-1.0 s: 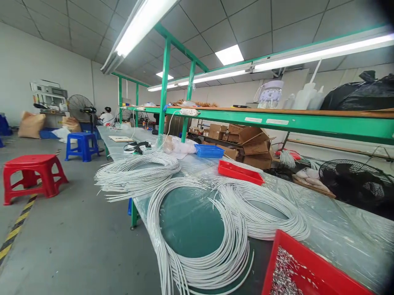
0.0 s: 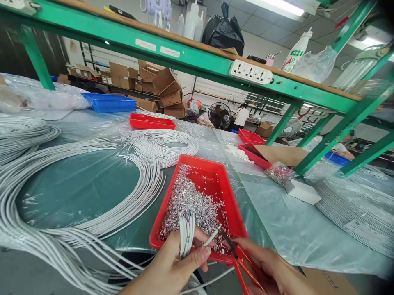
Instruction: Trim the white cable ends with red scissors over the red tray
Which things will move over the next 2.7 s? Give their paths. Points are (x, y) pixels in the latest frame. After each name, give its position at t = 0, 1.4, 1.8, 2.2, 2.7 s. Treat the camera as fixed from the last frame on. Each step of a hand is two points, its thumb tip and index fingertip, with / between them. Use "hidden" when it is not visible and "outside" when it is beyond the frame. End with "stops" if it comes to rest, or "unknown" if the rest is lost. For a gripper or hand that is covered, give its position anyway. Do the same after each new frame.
red-handled scissors: (238, 255) (239, 239) (240, 242) (242, 245) (233, 210)
bundle of white cables: (187, 236) (192, 235) (193, 232) (191, 225) (193, 239)
left hand: (207, 245)/(205, 244) (213, 247)/(209, 255) (216, 241)/(208, 247) (208, 235)/(203, 251) (212, 253)/(209, 267)
right hand: (249, 292)/(228, 238) (218, 236)/(216, 252) (213, 247)/(214, 246) (212, 248)/(206, 240) (222, 212)/(227, 213)

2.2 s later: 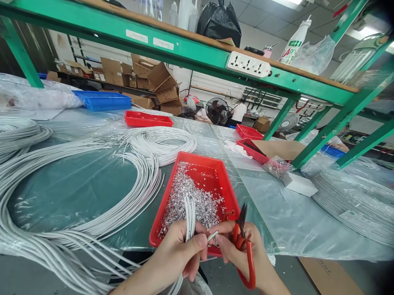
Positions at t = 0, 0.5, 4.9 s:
red-handled scissors: (243, 241) (233, 206) hidden
bundle of white cables: (190, 223) (193, 236) (184, 216)
left hand: (208, 232)/(204, 248) (212, 249)/(209, 263) (205, 233)/(203, 246)
right hand: (212, 245)/(206, 237) (221, 208)/(226, 209) unknown

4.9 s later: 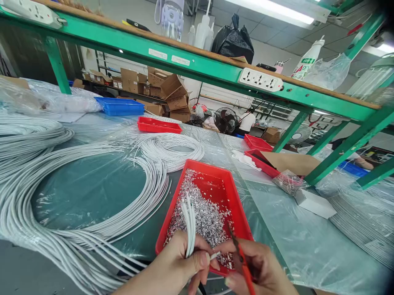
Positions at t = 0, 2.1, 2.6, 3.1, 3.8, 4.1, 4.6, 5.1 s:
red-handled scissors: hidden hidden hidden hidden (256, 233) (259, 214) (241, 235) (247, 233)
bundle of white cables: (190, 229) (201, 226) (203, 226) (207, 230) (212, 230) (204, 229) (200, 215) (202, 221)
left hand: (212, 251)/(208, 265) (223, 229)/(219, 229) (232, 235)/(219, 237) (231, 239)/(223, 252) (231, 244)/(223, 254) (224, 236)/(219, 246) (217, 216)/(212, 224) (225, 229)/(217, 235)

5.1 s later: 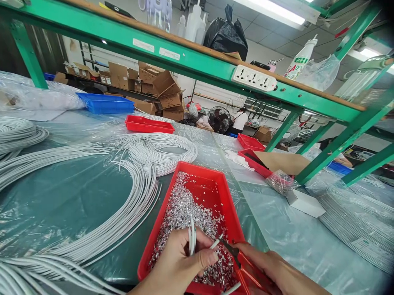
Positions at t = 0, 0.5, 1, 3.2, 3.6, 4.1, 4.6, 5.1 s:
red-handled scissors: (243, 253) (252, 252) (244, 242) hidden (254, 259) (252, 246) (244, 246) (246, 238)
bundle of white cables: (192, 239) (196, 245) (195, 240) (192, 257) (194, 260) (194, 258) (189, 256) (188, 248)
left hand: (218, 251)/(210, 255) (218, 252)/(213, 264) (220, 250)/(211, 253) (222, 261)/(213, 284) (227, 261)/(223, 280) (223, 255)/(217, 266) (214, 258)/(212, 276) (213, 246)/(211, 262)

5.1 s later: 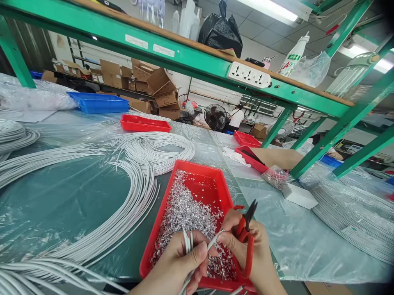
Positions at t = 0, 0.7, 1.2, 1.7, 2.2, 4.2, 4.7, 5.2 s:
red-handled scissors: (244, 231) (247, 231) (234, 226) (232, 227) (236, 230) hidden (235, 278) (271, 263)
bundle of white cables: (188, 243) (194, 242) (183, 232) (185, 235) (189, 242) (182, 242) (182, 248) (187, 254)
left hand: (213, 240)/(211, 256) (215, 243)/(212, 252) (206, 229)/(202, 235) (206, 231)/(199, 239) (213, 248)/(213, 263) (212, 248)/(197, 254) (211, 256)/(199, 261) (213, 261)/(209, 272)
right hand: (215, 246)/(224, 236) (219, 233)/(221, 235) (214, 218)/(213, 218) (209, 232)/(212, 233) (217, 261)/(223, 239) unknown

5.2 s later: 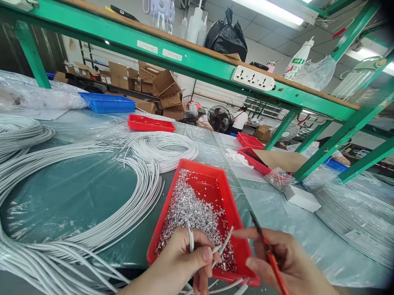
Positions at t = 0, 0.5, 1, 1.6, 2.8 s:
red-handled scissors: (268, 251) (229, 234) (240, 246) (228, 222) (229, 234)
left hand: (215, 246)/(211, 259) (218, 254)/(214, 268) (217, 265)/(208, 268) (212, 244)/(212, 260) (214, 254)/(211, 273)
right hand: (234, 265)/(238, 263) (221, 237)/(217, 261) (215, 270)/(210, 258) (219, 226)/(214, 242) (220, 244)/(217, 258)

